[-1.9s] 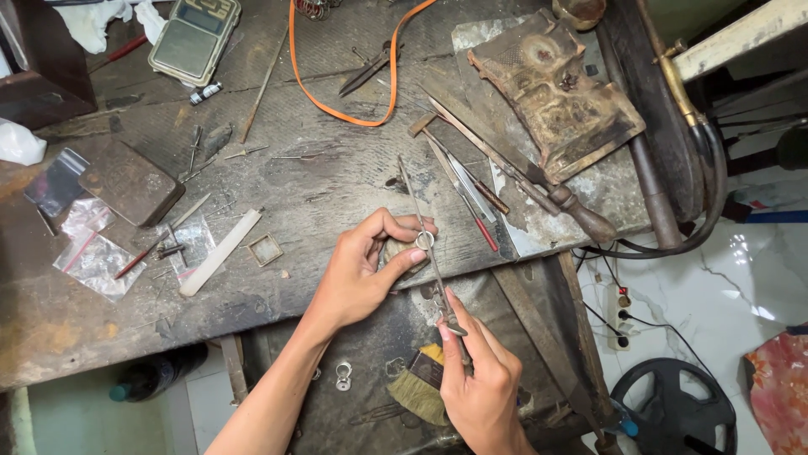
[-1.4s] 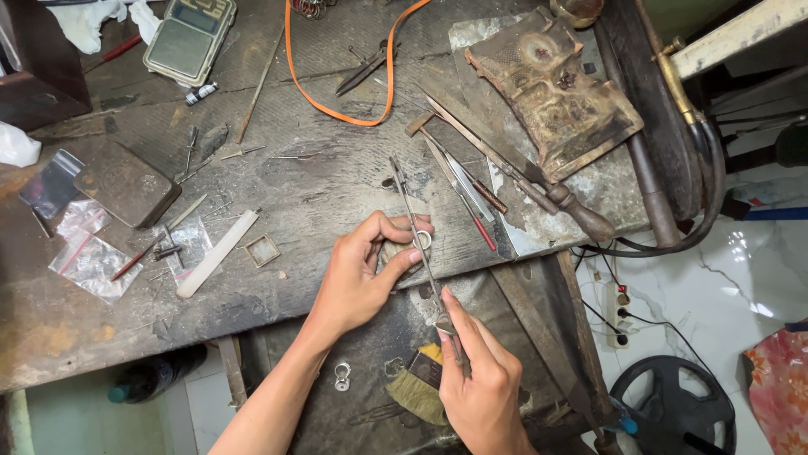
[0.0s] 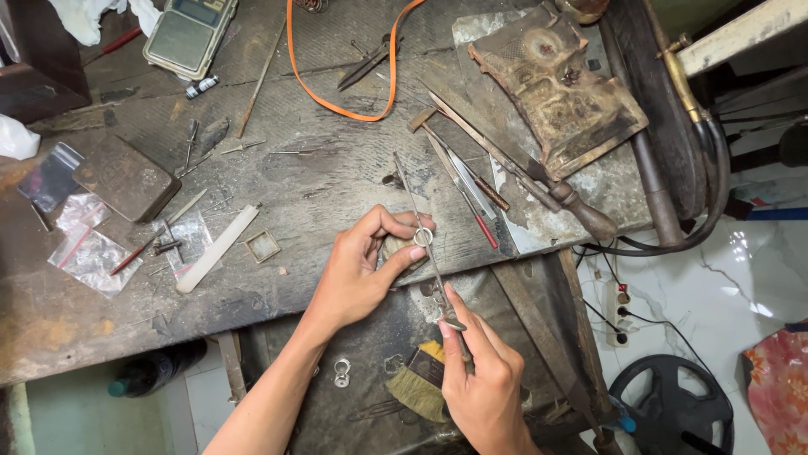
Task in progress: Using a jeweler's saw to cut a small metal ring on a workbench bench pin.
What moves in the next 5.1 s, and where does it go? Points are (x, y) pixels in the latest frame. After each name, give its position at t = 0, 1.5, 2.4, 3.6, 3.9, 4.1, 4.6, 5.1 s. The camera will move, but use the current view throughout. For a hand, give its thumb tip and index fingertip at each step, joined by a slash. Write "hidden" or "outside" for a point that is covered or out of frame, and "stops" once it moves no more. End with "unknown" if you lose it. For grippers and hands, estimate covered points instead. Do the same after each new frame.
jeweler's saw: (427, 250) (426, 250) (422, 254) (401, 240) stops
small silver ring: (423, 236) (422, 237) (424, 237) (401, 216) stops
left hand: (422, 250)/(404, 243) (422, 248)/(401, 249) (422, 249)/(404, 250) (398, 227)/(385, 210) (399, 234)/(389, 222) (398, 231)/(391, 228) stops
right hand: (445, 325)/(447, 289) (443, 326)/(445, 291) (449, 331)/(447, 292) (427, 308)/(425, 267) stops

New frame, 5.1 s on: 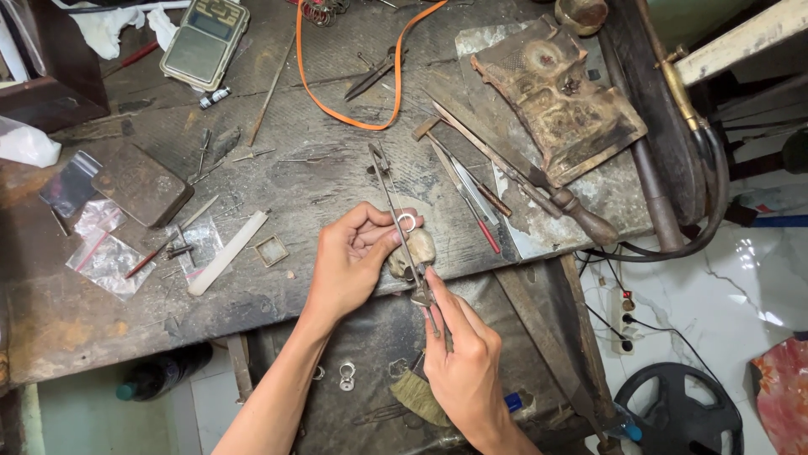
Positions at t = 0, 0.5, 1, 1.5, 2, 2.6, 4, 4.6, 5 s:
jeweler's saw: (405, 245) (403, 246) (404, 246) (404, 247) (405, 247) (404, 249) (405, 259) stops
right hand: (431, 311)/(429, 272) (432, 310)/(428, 273) (433, 309)/(431, 272) (432, 310)/(431, 272) (433, 309)/(431, 272) (433, 310)/(430, 273) (435, 321)/(431, 285) stops

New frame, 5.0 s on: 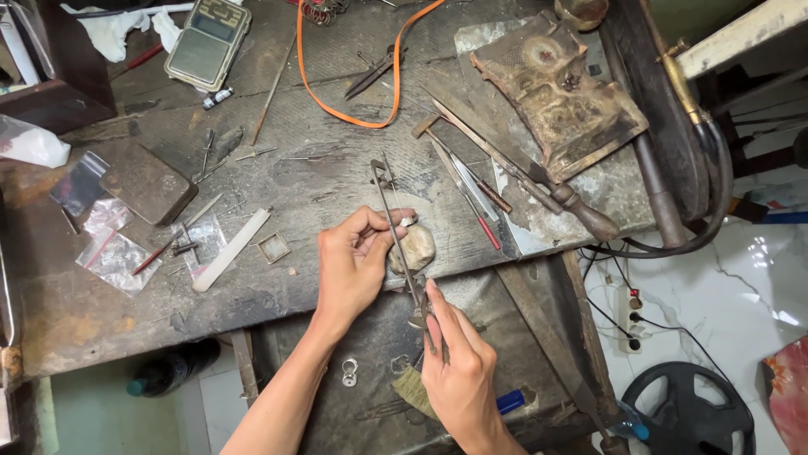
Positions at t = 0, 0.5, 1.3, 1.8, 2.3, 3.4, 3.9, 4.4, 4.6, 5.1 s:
jeweler's saw: (403, 259) (400, 260) (410, 275) (402, 254) (401, 256) (414, 246) (412, 248) (420, 266) (422, 268) (416, 245)
right hand: (431, 321)/(431, 285) (428, 322)/(429, 288) (442, 337)/(437, 309) (427, 314)/(426, 284) (425, 314)/(426, 283) (423, 312)/(428, 286) (426, 316)/(428, 282) (431, 335)/(436, 305) (434, 338)/(438, 311) (429, 315)/(434, 285)

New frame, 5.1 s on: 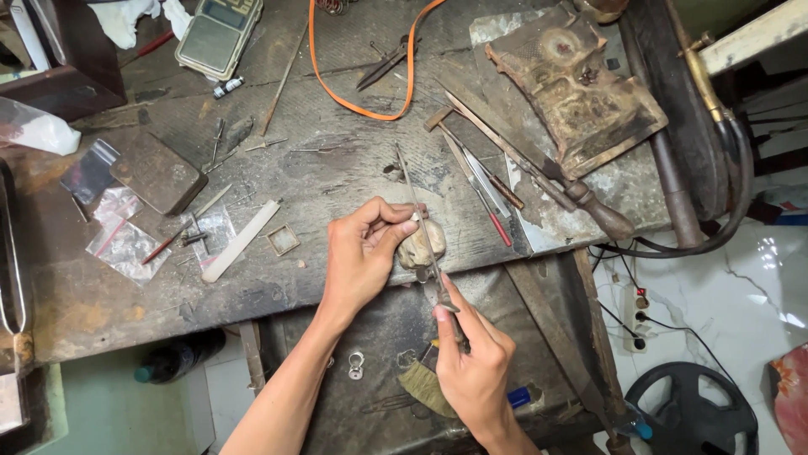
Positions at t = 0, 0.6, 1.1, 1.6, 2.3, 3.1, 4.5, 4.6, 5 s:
jeweler's saw: (427, 240) (422, 241) (428, 261) (430, 254) (409, 251) (445, 268) (458, 228) (448, 234) (425, 240)
left hand: (412, 224)/(405, 228) (412, 223)/(403, 229) (413, 224)/(404, 231) (413, 224)/(402, 232) (410, 225)/(396, 236) (415, 225)/(404, 233) (417, 226)/(414, 215) stops
right hand: (439, 311)/(445, 281) (436, 309)/(439, 278) (443, 330)/(446, 301) (445, 321)/(450, 293) (438, 312)/(439, 284) (466, 338)/(472, 314) (456, 328)/(461, 286) (448, 325)/(451, 311) (443, 313)/(445, 284)

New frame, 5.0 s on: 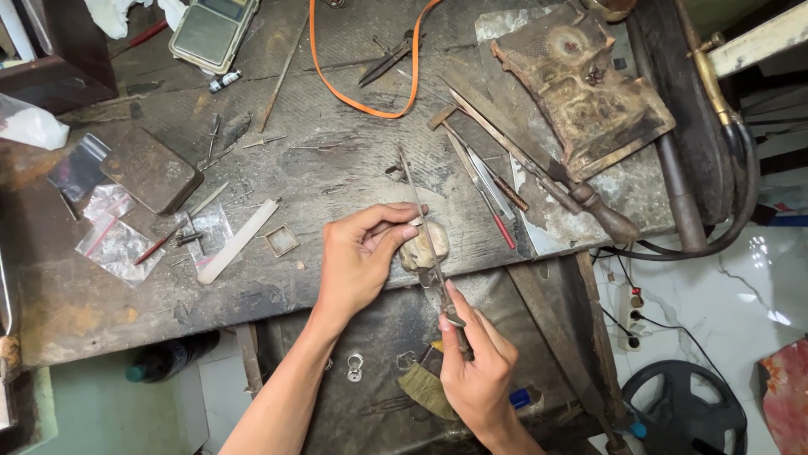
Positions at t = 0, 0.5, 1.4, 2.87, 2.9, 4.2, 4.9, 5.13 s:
jeweler's saw: (429, 243) (425, 242) (412, 255) (423, 270) (424, 272) (498, 205) stops
left hand: (415, 228)/(416, 217) (412, 225)/(404, 234) (403, 226)/(397, 240) (406, 227)/(402, 237) (406, 227)/(403, 237) (415, 227)/(398, 215) stops
right hand: (447, 318)/(449, 288) (440, 313)/(446, 285) (445, 319)/(441, 292) (452, 336)/(447, 306) (455, 337)/(448, 308) (402, 287)/(409, 225) (531, 298)/(535, 294) (549, 310)/(554, 306)

